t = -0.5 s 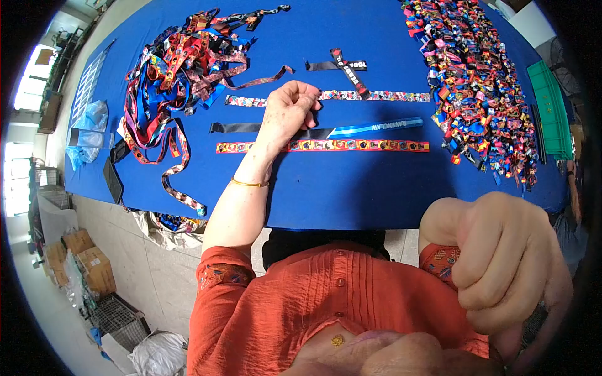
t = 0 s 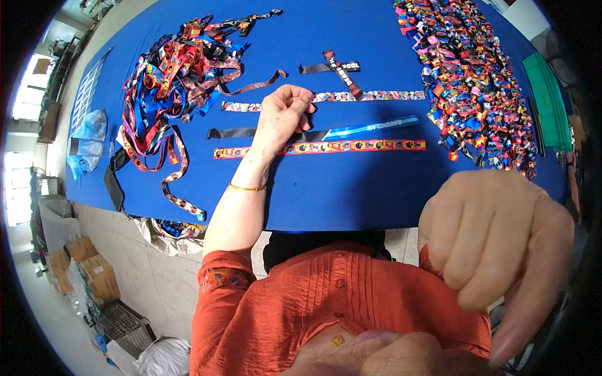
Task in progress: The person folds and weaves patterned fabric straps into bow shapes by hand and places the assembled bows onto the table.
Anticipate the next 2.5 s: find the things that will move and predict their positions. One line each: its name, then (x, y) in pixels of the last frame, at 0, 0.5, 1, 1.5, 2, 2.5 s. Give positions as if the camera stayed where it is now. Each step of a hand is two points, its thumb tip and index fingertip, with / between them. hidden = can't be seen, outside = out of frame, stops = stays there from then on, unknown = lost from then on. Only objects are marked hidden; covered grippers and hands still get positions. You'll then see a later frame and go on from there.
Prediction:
right hand: (495, 342)/(485, 349) (520, 341)/(526, 332) (507, 344)/(493, 336) (528, 324)/(458, 356) (524, 326)/(455, 352) (542, 319)/(458, 355)

